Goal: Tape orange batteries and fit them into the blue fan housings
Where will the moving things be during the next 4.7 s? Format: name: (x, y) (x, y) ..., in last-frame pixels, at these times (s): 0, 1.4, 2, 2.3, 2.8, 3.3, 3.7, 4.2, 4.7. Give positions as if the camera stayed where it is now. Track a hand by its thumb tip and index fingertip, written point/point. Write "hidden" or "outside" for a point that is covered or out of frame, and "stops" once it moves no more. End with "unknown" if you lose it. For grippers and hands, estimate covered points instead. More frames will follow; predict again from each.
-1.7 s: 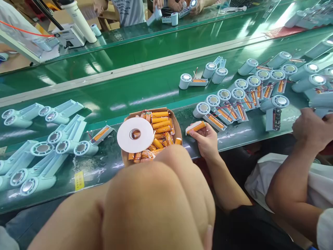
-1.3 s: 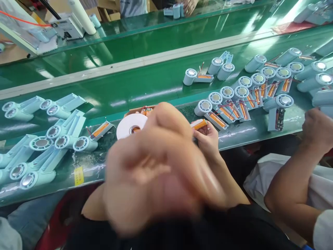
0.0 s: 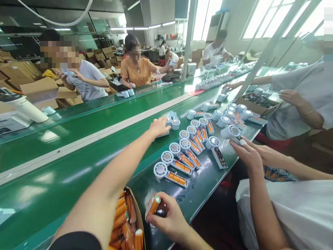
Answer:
orange battery: (153, 207) (157, 208) (165, 201) (166, 202) (164, 199) (160, 201) (164, 194) (83, 172) (97, 165)
blue fan housing with battery: outside outside outside outside (21, 230) (70, 200) stops
blue fan housing: (169, 120) outside outside outside outside outside (55, 203) (74, 186) (78, 184)
blue fan housing: (176, 122) outside outside stops
left hand: (170, 129)/(168, 122) outside outside outside (51, 206)/(50, 215) outside (51, 219)/(65, 199) (85, 179)/(88, 180) (87, 172)/(93, 172)
right hand: (146, 222)/(149, 209) (148, 227)/(157, 202) (155, 213)/(167, 193) (156, 216)/(167, 197) (155, 211)/(165, 194) (153, 212)/(162, 196) (154, 206)/(167, 183) (77, 187)/(86, 156) (99, 168)/(93, 165)

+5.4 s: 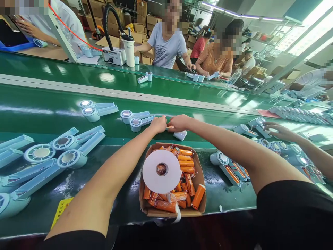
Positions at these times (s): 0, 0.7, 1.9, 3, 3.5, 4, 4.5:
white tape roll: (162, 170) (162, 170) (112, 172) (141, 182) (143, 185) (151, 192) (149, 187)
orange battery: hidden hidden hidden hidden (184, 166) (211, 184) (189, 205)
blue fan housing: (180, 125) (205, 124) stops
left hand: (166, 122)/(165, 121) (144, 198)/(145, 177) (131, 192)/(121, 182) (133, 201)/(141, 194) (132, 207)/(144, 198) (141, 211)/(156, 206) (146, 208)/(157, 201)
right hand: (168, 131)/(166, 128) (172, 152)/(174, 156) (174, 234)/(173, 223) (180, 203)/(175, 190) (191, 172)/(186, 165) (200, 196)/(216, 193) (187, 214)/(199, 191)

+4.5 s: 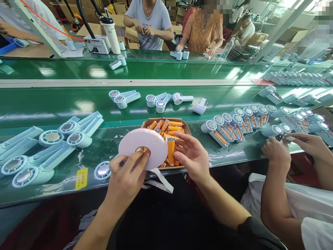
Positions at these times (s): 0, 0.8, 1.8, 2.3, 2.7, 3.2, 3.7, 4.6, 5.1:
white tape roll: (143, 149) (148, 136) (158, 132) (158, 132) (158, 132) (158, 132) (158, 132) (152, 131) (98, 150)
orange battery: (171, 151) (183, 138) (218, 103) (184, 104) (184, 107) hidden hidden (208, 115) (208, 115)
blue fan housing: (163, 103) (163, 103) (178, 103) (181, 103) (183, 101) (185, 91) (201, 112) stops
blue fan housing: (126, 100) (126, 100) (126, 100) (126, 100) (126, 100) (126, 100) (149, 92) (109, 142) (109, 142)
blue fan housing: (119, 94) (119, 94) (119, 94) (119, 94) (119, 94) (119, 94) (145, 86) (108, 130) (108, 130)
left hand: (142, 162)/(148, 154) (147, 152)/(154, 142) (167, 112)/(169, 111) (173, 108)/(173, 109) (175, 105)/(175, 106) (179, 105)/(179, 103) (145, 110)/(143, 102) (155, 152)/(153, 133) (116, 164)/(103, 152)
right hand: (171, 158)/(176, 139) (173, 152)/(171, 140) (208, 109)/(221, 94) (180, 112)/(180, 106) (180, 113)/(178, 110) (181, 113)/(181, 114) (182, 100)/(181, 93) (177, 126)/(173, 128) (164, 172)/(160, 160)

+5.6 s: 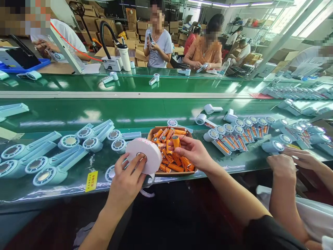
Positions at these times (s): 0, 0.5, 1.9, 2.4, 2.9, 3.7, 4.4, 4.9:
white tape roll: (143, 156) (150, 151) hidden (156, 147) stops
orange battery: (210, 124) (210, 124) (219, 118) (227, 112) stops
orange battery: (176, 142) (177, 146) (231, 140) (236, 137) (224, 140) (211, 121) (183, 109) (186, 111)
blue fan housing: (204, 121) (204, 121) (217, 115) (227, 111) stops
blue fan housing: (175, 124) (175, 124) (175, 124) (175, 124) (170, 114) (172, 113) (177, 113) (174, 113)
left hand: (141, 168)/(144, 160) (140, 164)/(152, 154) (208, 116)/(207, 116) (204, 116)/(200, 115) (171, 114)/(167, 115) (166, 113)/(167, 117) (174, 114)/(174, 114) (177, 110)/(177, 110)
right hand: (174, 151)/(169, 142) (168, 156)/(175, 156) (210, 155)/(207, 149) (213, 152)/(212, 143) (213, 152)/(213, 147) (203, 138)/(207, 130) (180, 114)/(180, 109) (176, 120)/(177, 119)

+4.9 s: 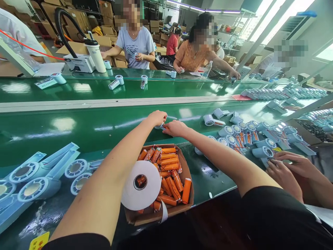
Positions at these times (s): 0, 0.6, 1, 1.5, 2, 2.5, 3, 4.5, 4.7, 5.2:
white tape roll: (140, 183) (128, 192) (72, 209) (120, 212) (127, 209) (155, 188) (167, 185) (167, 185) (168, 180) (139, 190)
orange battery: (183, 128) (216, 142) stops
orange battery: hidden hidden hidden (171, 219) (164, 220) (215, 167) (225, 170) hidden (178, 144) (178, 144)
blue fan housing: hidden hidden hidden hidden outside outside (98, 202) (167, 129) (171, 143) (171, 143)
blue fan housing: (161, 126) (208, 136) stops
left hand: (164, 120)/(164, 120) (132, 217)/(132, 197) (94, 228)/(80, 211) (114, 234)/(122, 225) (111, 233)/(131, 219) (165, 211)/(160, 196) (93, 208)/(96, 201) (164, 133)/(161, 126) (167, 196)/(172, 176) (151, 220)/(141, 197)
right hand: (163, 132)/(165, 129) (164, 203)/(161, 188) outside/(148, 230) (166, 206)/(169, 185) (159, 226)/(148, 191) (209, 162)/(210, 149) (216, 167)/(226, 152) unknown

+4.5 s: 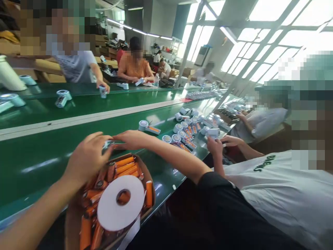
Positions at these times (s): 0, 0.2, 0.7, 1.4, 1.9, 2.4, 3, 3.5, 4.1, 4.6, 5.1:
white tape roll: (121, 201) (124, 199) (72, 230) outside outside outside (114, 213) (114, 213) (114, 213) (114, 213) (105, 222)
orange battery: hidden hidden hidden (131, 204) (111, 238) (119, 234) (158, 181) (117, 147) (88, 155) (93, 155) (98, 155)
blue fan housing: (108, 145) (105, 159) stops
blue fan housing: outside outside outside outside outside outside outside (63, 158) (85, 158) (88, 152) (85, 156)
left hand: (112, 150)/(110, 143) (127, 216)/(128, 191) outside/(73, 237) outside outside outside (46, 240)/(39, 230) (48, 164)/(60, 164) (85, 151)/(85, 151) (91, 147)/(90, 147) outside/(101, 230)

